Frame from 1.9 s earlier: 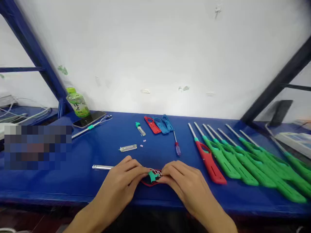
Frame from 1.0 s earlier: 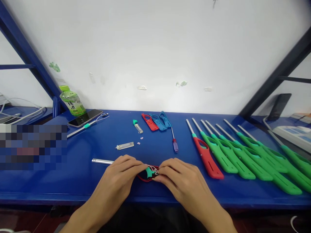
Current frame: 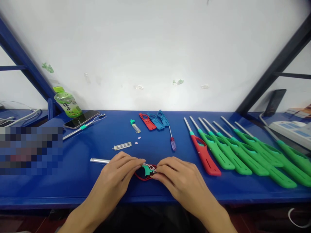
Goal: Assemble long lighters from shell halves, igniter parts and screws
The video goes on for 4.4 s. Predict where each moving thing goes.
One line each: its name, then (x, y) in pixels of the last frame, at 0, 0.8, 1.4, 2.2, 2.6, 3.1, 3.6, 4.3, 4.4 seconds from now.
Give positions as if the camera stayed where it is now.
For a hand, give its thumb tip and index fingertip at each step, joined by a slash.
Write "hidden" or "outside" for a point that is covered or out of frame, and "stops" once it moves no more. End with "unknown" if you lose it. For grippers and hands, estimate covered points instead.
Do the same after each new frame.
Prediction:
left hand: (138, 163)/(146, 162) (134, 163)/(148, 166) (137, 171)/(150, 169) (140, 171)/(150, 170) (141, 170)/(151, 174) (141, 169)/(147, 175) (143, 172)/(150, 172) (146, 172)/(151, 175) (146, 171)/(151, 175)
right hand: (154, 173)/(156, 176) (154, 173)/(155, 175) (159, 172)/(153, 175) (159, 173)/(154, 177) (161, 172)/(155, 178) (161, 172)/(154, 178) (161, 182)/(154, 173) (159, 180)/(159, 184) (159, 179)/(159, 183)

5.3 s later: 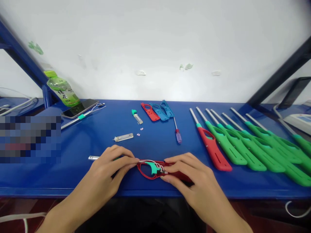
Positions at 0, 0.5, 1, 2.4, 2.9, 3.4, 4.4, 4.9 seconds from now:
clear gas tank: (124, 137) (124, 137) (124, 137) (124, 137) (124, 137) (124, 137) (164, 129) (158, 131)
left hand: (132, 160)/(141, 164) (135, 161)/(147, 163) (134, 162)/(148, 162) (137, 163)/(148, 164) (137, 164)/(148, 163) (126, 145)/(132, 136) (136, 133)/(140, 130) (135, 131)/(134, 136)
right hand: (165, 174)/(164, 174) (166, 173)/(155, 165) (168, 173)/(153, 164) (168, 174)/(154, 167) (167, 176)/(155, 167) (170, 164)/(162, 158) (165, 131)/(160, 130) (160, 133)/(157, 133)

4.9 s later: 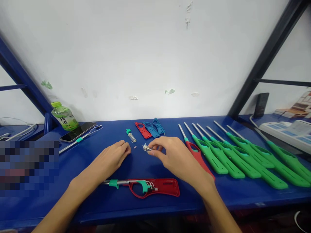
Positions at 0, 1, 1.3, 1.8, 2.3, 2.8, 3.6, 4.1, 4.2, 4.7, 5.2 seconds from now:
clear gas tank: (149, 149) (137, 158) (138, 158) (138, 155) (139, 158) (139, 156) (132, 159) (127, 161) (127, 161) (134, 157) (157, 158)
small white plastic clip: (132, 153) (132, 153) (130, 155) (128, 158) (129, 156) (131, 157) (126, 160) (124, 162) (124, 162) (130, 158) (157, 155)
left hand: (129, 151)/(128, 156) (123, 151)/(121, 156) (129, 172)/(132, 173) (128, 156)/(128, 161) (129, 152)/(129, 158) (130, 155)/(129, 160) (128, 154)/(110, 165) (124, 159)/(104, 167) (124, 160)/(104, 167) (129, 153)/(126, 155) (143, 174)/(151, 177)
right hand: (150, 151)/(147, 150) (138, 161)/(136, 160) (140, 159)/(138, 159) (140, 158)/(138, 156) (136, 160)/(136, 161) (137, 159)/(134, 157) (142, 154)/(129, 154) (140, 159)/(127, 155) (138, 161)/(126, 155) (141, 159)/(133, 159) (159, 168)/(160, 168)

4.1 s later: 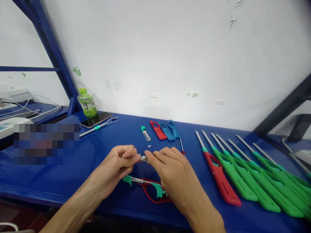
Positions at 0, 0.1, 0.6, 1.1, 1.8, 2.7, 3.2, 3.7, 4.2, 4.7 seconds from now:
open red lighter body with metal barrel and green trigger: (159, 191) (159, 191) (159, 191) (159, 191) (159, 192) (159, 190) (160, 189) (161, 184) (161, 185) (162, 187)
clear gas tank: (146, 159) (146, 158) (154, 157) (178, 163) (169, 172) (176, 203) (198, 185) (192, 169) (178, 177) (177, 176)
small white plastic clip: (141, 159) (141, 158) (148, 156) (176, 159) (165, 170) (174, 209) (196, 178) (188, 165) (172, 176) (171, 177)
left hand: (146, 157)/(123, 160) (145, 158)/(123, 159) (151, 151)/(145, 152) (160, 176)/(167, 180) (162, 200)/(162, 192) (163, 203)/(165, 188) (162, 177)/(163, 185) (162, 171)/(167, 174) (164, 173)/(169, 176) (165, 174)/(169, 177)
right hand: (158, 159)/(146, 152) (155, 161)/(145, 153) (160, 159)/(152, 157) (178, 174)/(180, 174) (170, 180)/(173, 185) (177, 185)/(168, 195) (182, 177)/(189, 188) (187, 170)/(184, 174) (179, 178)/(172, 170) (178, 179)/(171, 170)

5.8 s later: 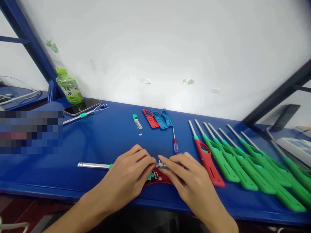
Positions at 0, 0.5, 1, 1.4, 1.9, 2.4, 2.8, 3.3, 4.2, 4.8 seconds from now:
open red lighter body with metal barrel and green trigger: (149, 176) (150, 176) (148, 176) (149, 174) (150, 174) (152, 172) (152, 173) (152, 174) stops
clear gas tank: (165, 166) (167, 164) (164, 165) (167, 162) (168, 163) (169, 166) (169, 169) (168, 171) (170, 172) (172, 172)
left hand: (154, 164)/(157, 167) (154, 163)/(157, 166) (153, 163)/(157, 167) (154, 162)/(156, 166) (152, 167)/(162, 161) (157, 176)/(161, 170) (158, 175)/(163, 167) (158, 176)/(162, 171) (159, 178)/(163, 175) (158, 178)/(164, 175)
right hand: (167, 168)/(158, 158) (172, 164)/(166, 163) (174, 167)/(163, 166) (172, 164)/(166, 162) (172, 164)/(166, 158) (177, 169)/(169, 166) (174, 170)/(166, 167) (174, 172)/(164, 168) (170, 174)/(165, 171) (170, 175)/(172, 178)

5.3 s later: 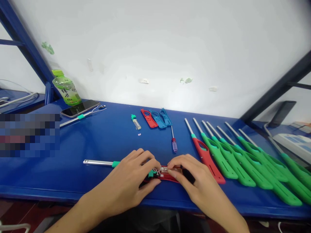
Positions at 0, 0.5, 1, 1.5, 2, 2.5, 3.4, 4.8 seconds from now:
red shell cover half: (149, 118) (149, 118) (149, 118) (149, 118) (143, 116) (166, 124) (163, 152) (158, 171)
left hand: (158, 177)/(160, 174) (158, 176)/(160, 176) (158, 176)/(159, 177) (157, 177)/(157, 178) (156, 179)/(155, 179) (156, 173)/(158, 169) (132, 142)/(139, 150) (131, 162)/(137, 167)
right hand: (172, 170)/(168, 173) (170, 171)/(167, 172) (170, 170)/(168, 172) (158, 137)/(156, 135) (143, 126)/(144, 118) (179, 124)/(169, 120) (171, 141)/(179, 176) (169, 179)/(163, 168)

